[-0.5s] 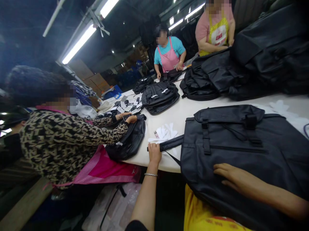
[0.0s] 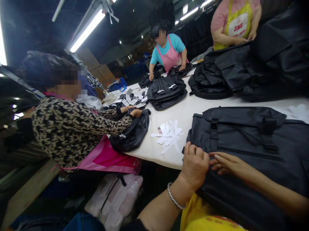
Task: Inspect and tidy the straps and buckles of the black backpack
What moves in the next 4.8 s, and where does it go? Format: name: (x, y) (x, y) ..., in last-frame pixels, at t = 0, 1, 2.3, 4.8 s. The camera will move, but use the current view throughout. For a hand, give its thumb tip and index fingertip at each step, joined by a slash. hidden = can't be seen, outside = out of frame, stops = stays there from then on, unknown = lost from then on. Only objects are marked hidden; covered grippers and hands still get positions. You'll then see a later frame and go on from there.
black backpack with buckled flap: (246, 164) (249, 161) (245, 171) (239, 166)
left hand: (203, 158)/(204, 156) (172, 137)/(172, 133) (248, 133)/(255, 137) (250, 124)/(253, 129)
right hand: (214, 157)/(208, 156) (192, 161)/(192, 164) (255, 153)/(254, 156) (245, 131)/(245, 129)

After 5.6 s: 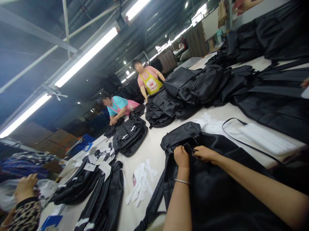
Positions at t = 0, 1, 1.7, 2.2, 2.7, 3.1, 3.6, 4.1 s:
black backpack with buckled flap: (208, 183) (204, 178) (204, 177) (203, 176) (201, 173) (203, 174) (203, 171) (208, 174)
left hand: (183, 147)/(185, 148) (189, 159)/(189, 156) (188, 153)/(184, 146) (184, 145)/(184, 144) (173, 150)/(170, 146) (173, 150)/(169, 148) (168, 153)/(169, 149) (170, 148)/(169, 150)
right hand: (194, 153)/(194, 157) (182, 147)/(181, 149) (185, 148)/(182, 149) (188, 147)/(182, 143) (183, 141)/(184, 142) (180, 154)/(173, 150) (181, 150)/(175, 145) (204, 135)/(206, 133)

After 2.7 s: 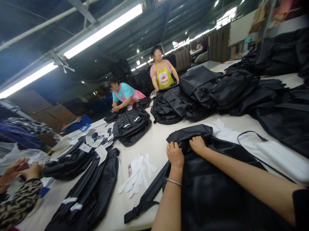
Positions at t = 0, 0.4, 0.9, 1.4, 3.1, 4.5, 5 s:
black backpack with buckled flap: (208, 180) (210, 180) (210, 178) (214, 181) (210, 183) (220, 188) (219, 188)
left hand: (180, 149)/(177, 144) (179, 148)/(175, 146) (174, 151)/(175, 147) (175, 146)/(174, 148) (173, 153)/(169, 154) (183, 146)/(180, 150) (179, 145)/(184, 150)
right hand: (192, 142)/(192, 144) (187, 154)/(180, 149) (188, 151)/(182, 145) (217, 141)/(219, 139) unknown

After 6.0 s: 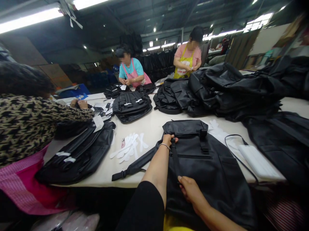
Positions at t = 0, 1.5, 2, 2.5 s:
black backpack with buckled flap: (200, 168) (195, 164) (194, 165) (198, 168)
left hand: (173, 133)/(174, 134) (200, 132)/(202, 135) (203, 136)/(207, 137) unknown
right hand: (178, 174)/(182, 184) (220, 160)/(218, 162) (211, 160)/(214, 163) (220, 185)/(231, 195)

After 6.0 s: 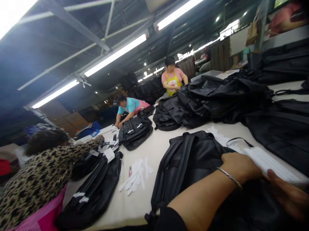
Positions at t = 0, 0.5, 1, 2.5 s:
black backpack with buckled flap: (208, 173) (218, 188) (213, 190) (190, 185)
left hand: (265, 171)/(253, 165) (159, 178)/(153, 173) (153, 175)/(155, 180) (198, 202)/(190, 182)

